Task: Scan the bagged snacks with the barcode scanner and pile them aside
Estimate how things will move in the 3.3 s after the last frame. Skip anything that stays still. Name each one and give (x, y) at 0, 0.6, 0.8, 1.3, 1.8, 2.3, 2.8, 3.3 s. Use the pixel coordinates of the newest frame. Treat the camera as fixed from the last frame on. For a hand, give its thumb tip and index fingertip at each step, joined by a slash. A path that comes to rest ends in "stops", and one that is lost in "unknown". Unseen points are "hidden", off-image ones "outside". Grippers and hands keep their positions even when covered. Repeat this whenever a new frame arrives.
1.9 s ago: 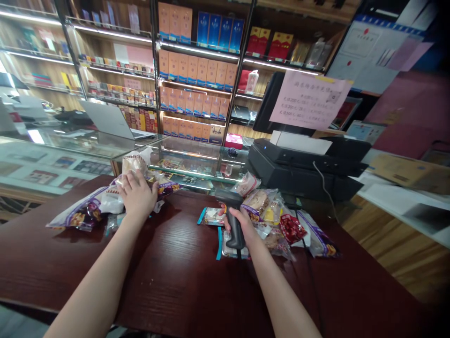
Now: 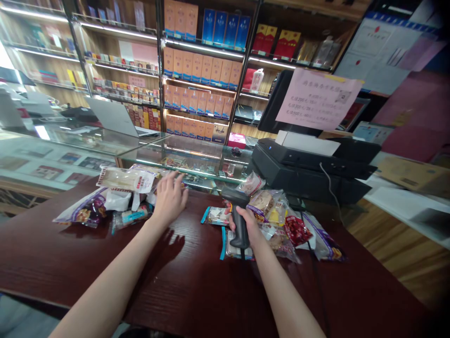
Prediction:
small teal-edged snack packet: (217, 216) (214, 214) (204, 214) (200, 201) (201, 198) (200, 198) (196, 205) (188, 201)
left hand: (187, 190)/(185, 176) (205, 221)/(209, 211) (202, 219)/(201, 207) (196, 209)/(196, 192) (194, 203)/(197, 185) (195, 204)/(198, 186) (192, 209)/(186, 202) (200, 215)/(197, 203)

